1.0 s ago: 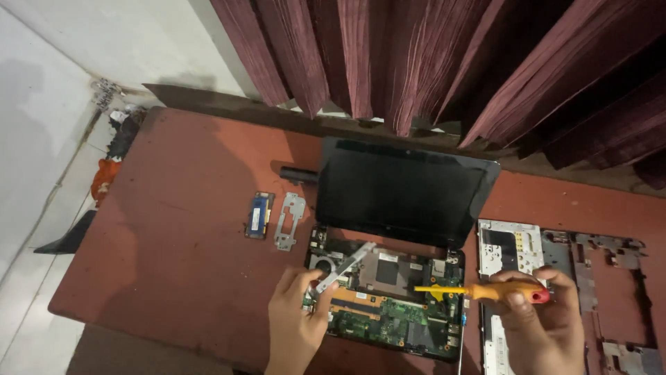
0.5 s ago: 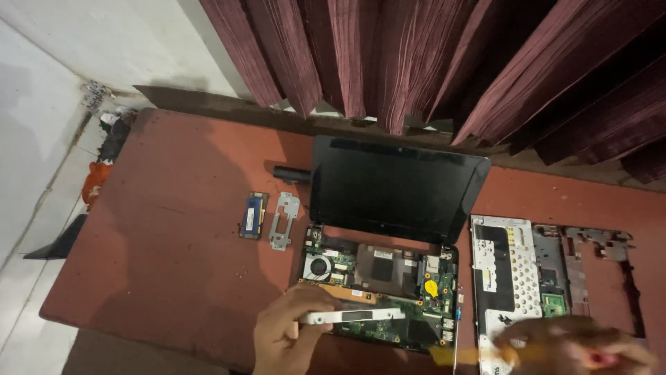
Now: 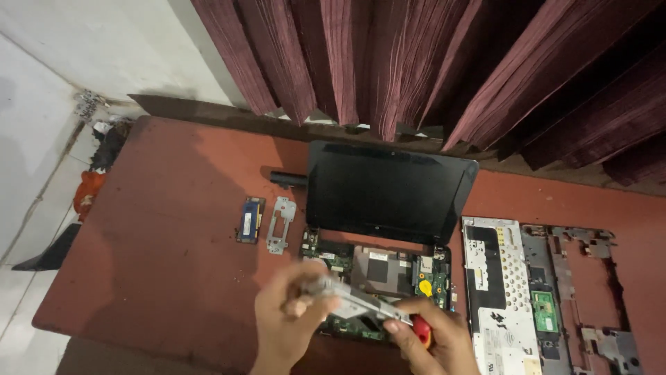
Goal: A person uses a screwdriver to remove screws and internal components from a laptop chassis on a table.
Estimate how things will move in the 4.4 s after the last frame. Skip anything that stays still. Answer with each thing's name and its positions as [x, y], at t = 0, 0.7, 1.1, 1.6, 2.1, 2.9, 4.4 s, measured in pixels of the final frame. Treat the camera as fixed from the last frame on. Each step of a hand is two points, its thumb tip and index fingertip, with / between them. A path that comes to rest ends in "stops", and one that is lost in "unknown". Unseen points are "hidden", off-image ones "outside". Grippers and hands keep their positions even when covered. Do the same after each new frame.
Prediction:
yellow screwdriver with red cap: [418, 329] [467, 320] [475, 332] [471, 329] [459, 324] [447, 299] [432, 289]
silver hard drive in metal caddy: [356, 301] [315, 273] [318, 288] [317, 294] [318, 292] [313, 285] [311, 281]
left hand: [334, 300]/[323, 269] [328, 291]/[335, 256] [338, 307]/[345, 273] [339, 313]/[349, 284] [336, 310]/[345, 280] [330, 300]/[332, 263] [326, 296]/[323, 263]
right hand: [388, 327]/[385, 319] [492, 331]/[510, 303] [552, 339]/[505, 318] [558, 324]/[519, 327] [524, 316]/[501, 303] [478, 309]/[473, 277] [464, 293]/[456, 268]

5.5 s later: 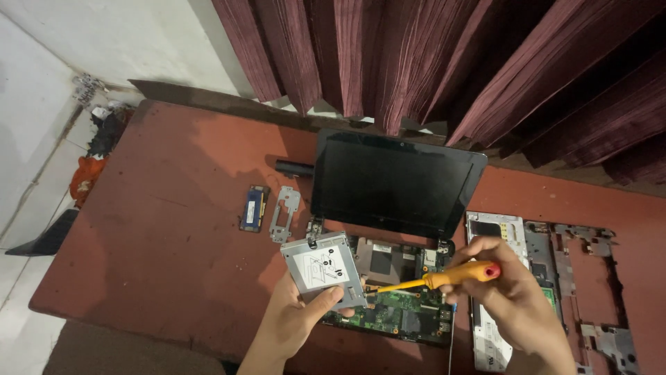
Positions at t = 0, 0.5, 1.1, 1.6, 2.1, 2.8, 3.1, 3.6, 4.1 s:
yellow screwdriver with red cap: [439, 279] [442, 279] [456, 276] [452, 277] [436, 280] [460, 250] [521, 270] [481, 328] [466, 325]
tiny screw: [367, 292] [369, 289] [385, 279] [381, 281] [365, 286] hidden hidden hidden hidden
left hand: [338, 287]/[332, 254] [340, 285]/[335, 254] [332, 283]/[314, 275] [327, 283]/[298, 256] [365, 291]/[362, 281] [233, 274]/[233, 270] [239, 271]/[238, 265] [306, 273]/[285, 250] [332, 278]/[291, 274]
right hand: [465, 280]/[461, 260] [462, 286]/[472, 259] [480, 279]/[494, 260] [476, 280]/[489, 262] [461, 280]/[470, 263] [490, 241]/[499, 223] [557, 256]/[565, 240] [473, 308]/[485, 279] [457, 308]/[469, 279]

